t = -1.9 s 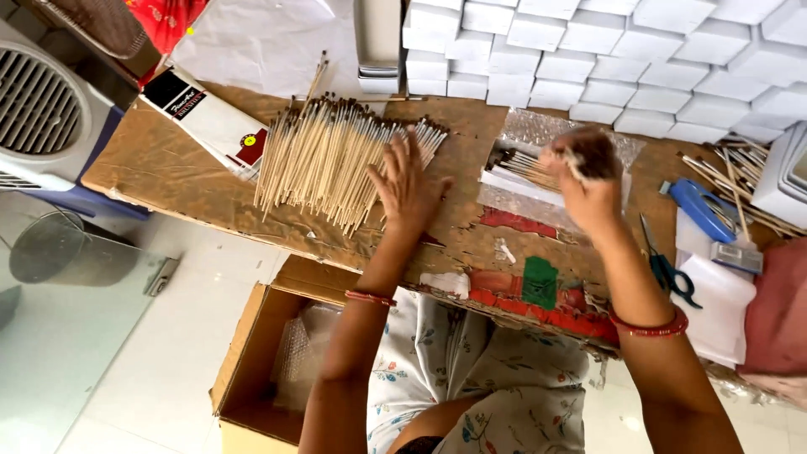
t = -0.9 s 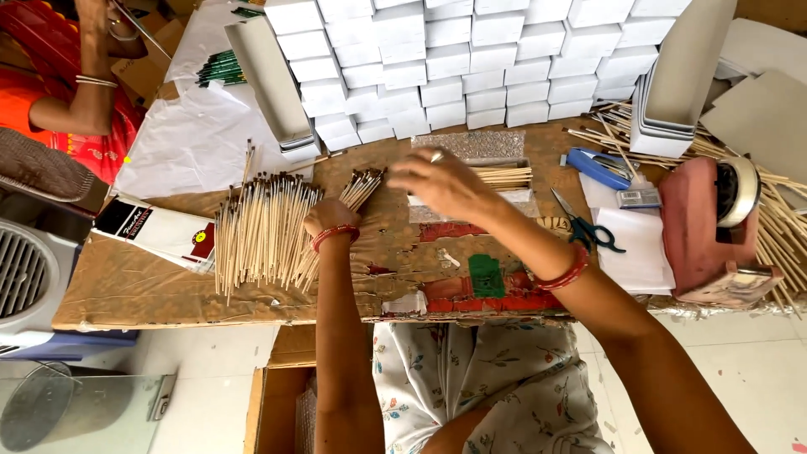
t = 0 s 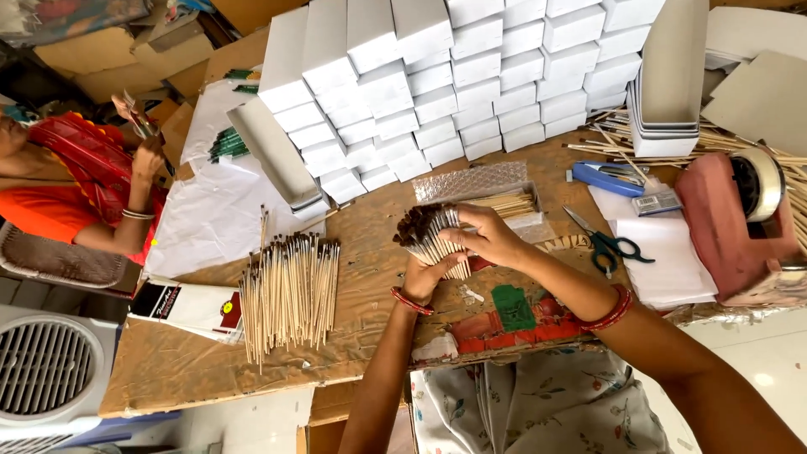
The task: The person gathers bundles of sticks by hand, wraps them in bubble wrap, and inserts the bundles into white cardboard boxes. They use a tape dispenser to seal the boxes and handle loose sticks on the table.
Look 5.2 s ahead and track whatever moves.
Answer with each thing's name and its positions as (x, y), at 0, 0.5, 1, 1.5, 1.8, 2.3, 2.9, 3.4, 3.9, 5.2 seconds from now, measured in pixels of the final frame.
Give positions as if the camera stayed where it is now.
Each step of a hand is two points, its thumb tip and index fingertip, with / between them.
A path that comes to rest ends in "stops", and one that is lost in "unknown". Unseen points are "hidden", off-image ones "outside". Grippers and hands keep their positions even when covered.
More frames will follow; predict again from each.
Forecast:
bundle of wooden paintbrushes: hidden (460, 226) (471, 215) (480, 214) (472, 217) (476, 219) (479, 221) (487, 218) (485, 219) (558, 170)
left hand: (462, 256)/(456, 228) (449, 245)/(441, 224) (453, 245)/(446, 228) (457, 246)/(449, 231) (457, 244)/(451, 227) (455, 244)/(449, 228) (458, 245)/(451, 232) (452, 242)/(449, 227) (454, 243)/(449, 231) (463, 250)/(459, 241)
right hand: (444, 234)/(433, 212) (453, 217)/(442, 203) (463, 207)/(454, 204) (474, 202)/(463, 196) (452, 226)/(448, 216) (458, 220)/(451, 212) (463, 216)/(458, 213) (469, 212)/(464, 200) (466, 214)/(461, 209) (528, 164)/(523, 146)

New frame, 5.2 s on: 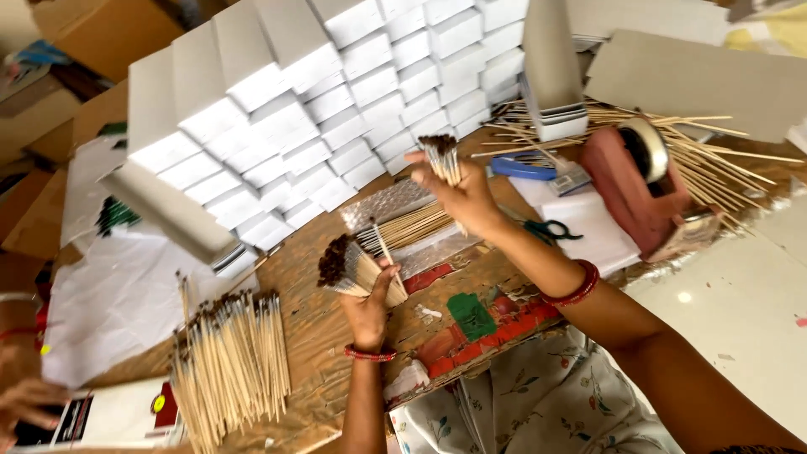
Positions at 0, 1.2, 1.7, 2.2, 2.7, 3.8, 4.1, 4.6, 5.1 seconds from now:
fanned bunch of wooden paintbrushes: (357, 271) (338, 275) (333, 276) (336, 274) (338, 274) (336, 275) (335, 271) (335, 273) (265, 317)
bundle of wooden paintbrushes: (448, 174) (406, 234) (409, 238) (402, 242) (401, 243) (402, 239) (403, 241) (406, 241) (363, 267)
left hand: (390, 270)/(384, 262) (383, 265)/(376, 259) (380, 264)/(371, 252) (379, 264)/(376, 256) (382, 265)/(377, 255) (375, 260)/(374, 255) (378, 263)/(376, 254) (382, 263)/(378, 254) (299, 292)/(266, 296)
right hand: (420, 176)/(411, 160) (384, 234)/(378, 225) (388, 237)/(377, 218) (380, 250)/(371, 231) (381, 251)/(372, 232) (381, 242)/(376, 230) (382, 248)/(375, 233) (380, 245)/(376, 229) (373, 293)/(366, 283)

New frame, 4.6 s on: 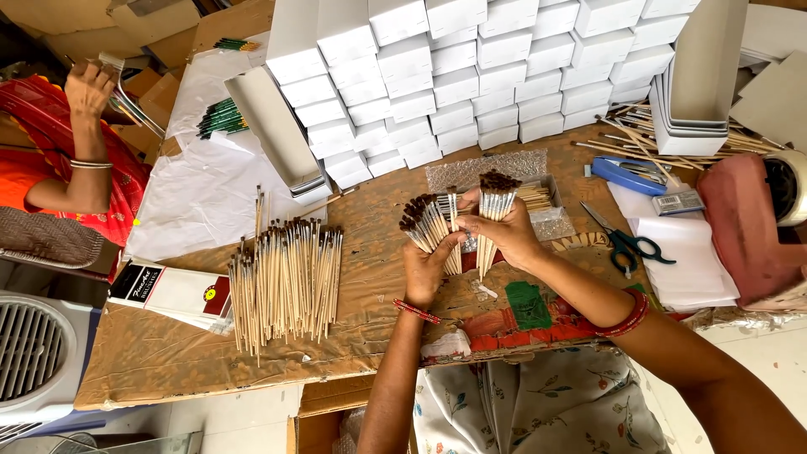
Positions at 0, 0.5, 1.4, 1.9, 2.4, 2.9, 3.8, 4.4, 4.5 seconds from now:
bundle of wooden paintbrushes: (530, 197) (530, 197) (530, 197) (530, 197) (468, 226) (481, 275) (481, 275) hidden hidden
fanned bunch of wooden paintbrushes: (430, 227) (338, 249) (338, 260) stops
bundle of wooden paintbrushes: (492, 221) (439, 233) (472, 197) (401, 277) (339, 278) (359, 323) (433, 231) (444, 280) (437, 281)
open cardboard box tray: (507, 202) (507, 202) (507, 202) (507, 202) (472, 232) (484, 277) (484, 277) (472, 288) (473, 284)
bubble wrap sheet: (487, 165) (487, 165) (487, 165) (487, 165) (471, 193) (484, 315) stops
white paper slip: (688, 260) (688, 260) (688, 260) (688, 260) (688, 260) (688, 260) (633, 209) (496, 253) (484, 261)
left hand: (459, 235)/(457, 225) (365, 238)/(334, 232) (496, 265)/(492, 226) (414, 254)/(422, 237) (384, 284)/(382, 288) (412, 320)/(403, 307) (429, 251)/(419, 236) (431, 300)/(420, 282) (426, 301)/(412, 294)
right hand: (465, 217)/(465, 201) (440, 261)/(437, 249) (505, 181)/(494, 177) (435, 280)/(417, 259) (492, 248)/(485, 243) (657, 324)/(578, 313) (615, 196)/(616, 188) (468, 303)/(451, 290) (496, 287)/(479, 285)

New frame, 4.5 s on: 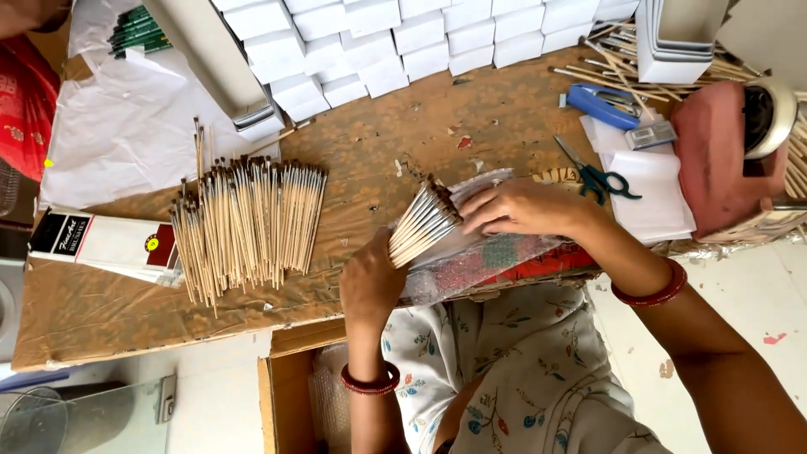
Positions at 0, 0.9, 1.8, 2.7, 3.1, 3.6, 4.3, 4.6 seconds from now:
bundle of wooden paintbrushes: (420, 230) (469, 225) (480, 223) hidden hidden hidden hidden hidden
open cardboard box tray: (460, 233) (467, 226) (479, 227) (458, 224) (464, 223) (474, 215) (479, 215) (468, 223)
bubble wrap sheet: (469, 265) (469, 265) (469, 265) (469, 265) (458, 201) (467, 204) (466, 250) (447, 228)
white paper slip: (651, 195) (651, 195) (657, 183) (450, 222) (464, 224) (473, 216) (464, 216) (459, 225)
left hand: (409, 251)/(394, 244) (448, 246)/(437, 205) (444, 240)/(436, 214) (413, 267)/(410, 234) (457, 241)/(444, 214) (477, 226)/(461, 185) (467, 294)/(443, 243) (412, 235)/(392, 217)
right hand: (484, 235)/(465, 233) (493, 231)/(490, 184) (612, 156)/(616, 159) (454, 258)/(430, 248) (499, 229)/(503, 194) (490, 211)/(498, 172) (553, 229)/(521, 216) (514, 215)/(514, 195)

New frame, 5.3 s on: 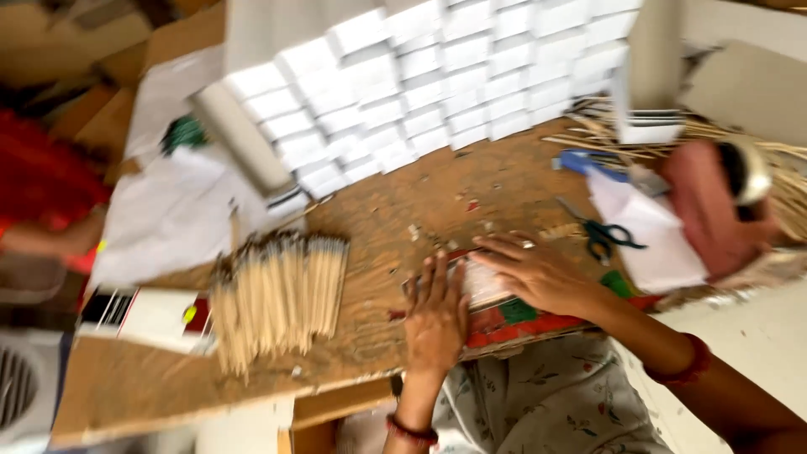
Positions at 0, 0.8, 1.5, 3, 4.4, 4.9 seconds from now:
bubble wrap sheet: (477, 282) (467, 291) (460, 291) hidden hidden hidden
white paper slip: (479, 282) (465, 292) (462, 291) hidden hidden hidden
white cardboard box lid: (246, 141) (251, 151) (447, 193) (467, 271) (485, 260) (488, 278)
left hand: (465, 295)/(457, 261) (245, 174)/(232, 176) (384, 212)/(390, 181) (458, 312)/(455, 286) (491, 292)/(437, 240) (495, 314)/(467, 253)
right hand: (499, 280)/(476, 252) (504, 282)/(483, 257) (500, 287)/(479, 264) (511, 286)/(482, 235) (471, 320)/(426, 274) (523, 305)/(491, 244)

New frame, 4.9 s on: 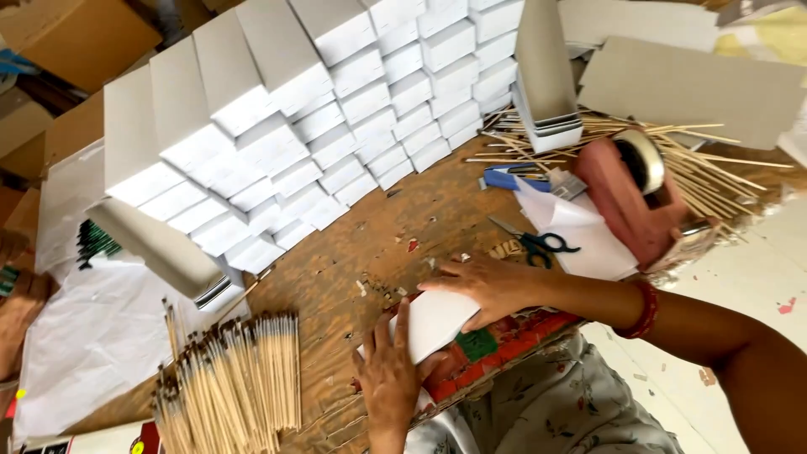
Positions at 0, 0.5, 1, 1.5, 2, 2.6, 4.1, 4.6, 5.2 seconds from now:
white cardboard box lid: (426, 325) (466, 340) (489, 301) (503, 297) (547, 318) (486, 304) (504, 300) (509, 307) (493, 278)
piece of clear tape: hidden hidden (637, 226) (628, 251) (593, 356) hidden hidden hidden hidden
piece of clear tape: hidden hidden hidden hidden hidden hidden (640, 224) (502, 348) (484, 313)
left hand: (446, 354)/(400, 301) (490, 356)/(490, 324) (481, 304)/(457, 280) (518, 320)/(492, 291) (583, 416)/(563, 387) (465, 341)/(460, 318) (474, 341)/(465, 333) (489, 365)/(481, 365) (475, 328)/(440, 296)
right hand: (471, 333)/(421, 284) (547, 319)/(528, 288) (625, 229)/(627, 224) (636, 259)/(644, 257) (603, 376)/(603, 378) (507, 322)/(511, 268) (656, 234)/(666, 238) (509, 347)/(505, 349) (494, 313)/(508, 303)

